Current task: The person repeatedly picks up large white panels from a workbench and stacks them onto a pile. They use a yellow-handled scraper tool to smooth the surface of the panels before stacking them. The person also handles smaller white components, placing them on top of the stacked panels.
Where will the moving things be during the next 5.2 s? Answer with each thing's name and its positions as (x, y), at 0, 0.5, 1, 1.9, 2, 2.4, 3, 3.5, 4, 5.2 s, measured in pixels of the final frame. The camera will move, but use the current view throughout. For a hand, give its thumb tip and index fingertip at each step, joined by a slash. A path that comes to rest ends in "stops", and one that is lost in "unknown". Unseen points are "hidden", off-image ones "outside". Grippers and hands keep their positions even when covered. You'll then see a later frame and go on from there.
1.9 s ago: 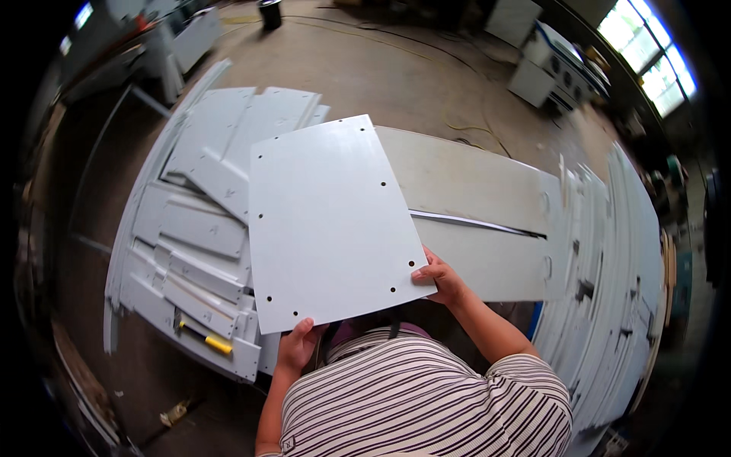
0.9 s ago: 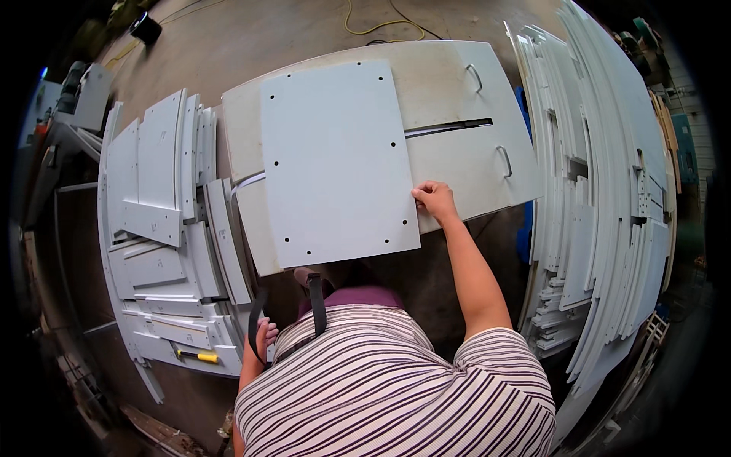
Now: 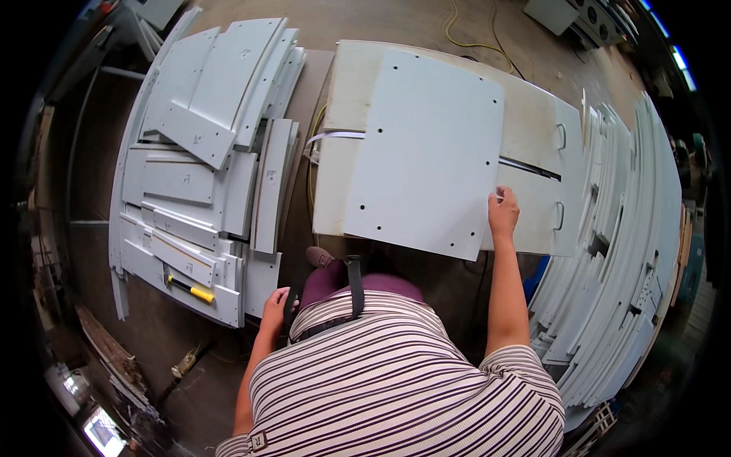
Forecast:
narrow white panel with label: (195, 135) (195, 135) (190, 134) (176, 170) stops
large white panel with drilled holes: (180, 74) (180, 74) (180, 74) (180, 74) (180, 74) (180, 87) (177, 94) (166, 97) (182, 134) (333, 185)
left hand: (287, 293)/(291, 290) (248, 316)/(252, 314) (259, 324)/(263, 323) (256, 308)/(261, 308) (254, 306)/(259, 306) (260, 304)/(264, 305) (261, 310)/(266, 307) (243, 297)/(251, 294) (175, 199)/(187, 189) (235, 229)/(252, 220)
right hand: (490, 196)/(494, 189) (307, 191)/(311, 160) (222, 172)/(220, 134) (195, 163)/(189, 145) (194, 155)/(189, 140) (191, 128)/(189, 119) (187, 144)/(181, 132) (184, 134)/(177, 120) (224, 188)/(216, 172) (409, 246)/(409, 214)

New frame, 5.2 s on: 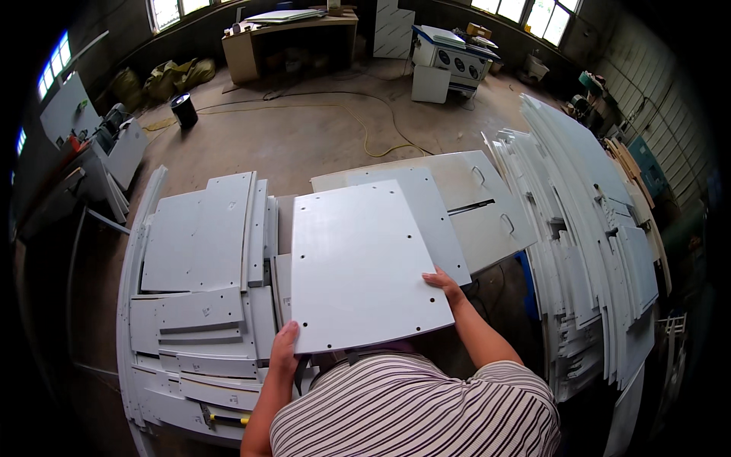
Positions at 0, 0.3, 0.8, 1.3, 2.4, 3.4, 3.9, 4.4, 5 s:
large white panel with drilled holes: (360, 265) (412, 231) (414, 224) (408, 233) (401, 208) stops
white panel with groove and label: (226, 228) (226, 228) (226, 228) (226, 228) (226, 228) (225, 239) (230, 239) (229, 229) (222, 287)
left hand: (295, 322)/(305, 315) (372, 271)/(376, 268) (285, 388)/(288, 384) (299, 413)/(301, 412) (312, 433)/(313, 432) (321, 413)/(325, 415) (318, 411)/(324, 419) (215, 344)/(230, 337) (234, 354)/(231, 346)
right hand: (426, 278)/(414, 264) (474, 239)/(467, 245) (428, 262)/(434, 254) (467, 254)/(468, 261) (414, 232)/(421, 222) (243, 305)/(245, 289) (252, 284)/(258, 290) (264, 249)/(263, 248) (290, 294)/(281, 294)

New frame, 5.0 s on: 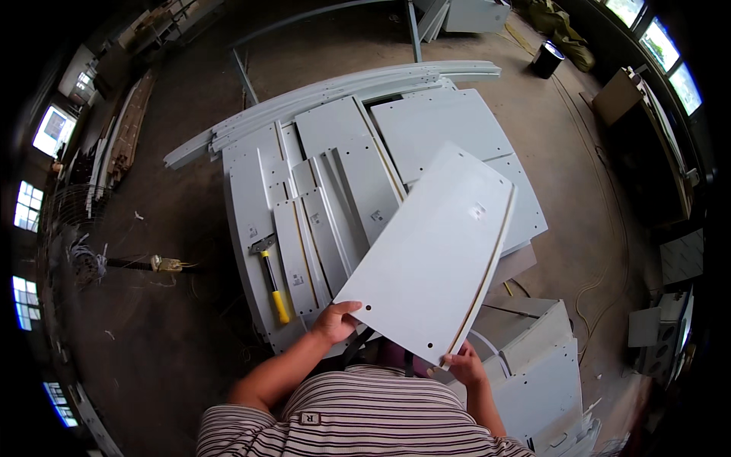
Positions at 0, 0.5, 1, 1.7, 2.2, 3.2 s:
white panel with groove and label: (432, 251) (351, 214) stops
large white panel with drilled holes: (520, 206) (520, 206) (502, 198) (557, 394) (526, 444) (551, 373)
left hand: (360, 305)/(366, 288) (323, 314)/(331, 317) (314, 336)/(317, 337) (319, 314)/(322, 315) (347, 312)/(350, 315) (305, 364)/(302, 354)
right hand: (450, 354)/(446, 336) (427, 271)/(428, 274) (471, 256)/(469, 262) (541, 396)/(534, 395) outside (431, 207)/(430, 200)

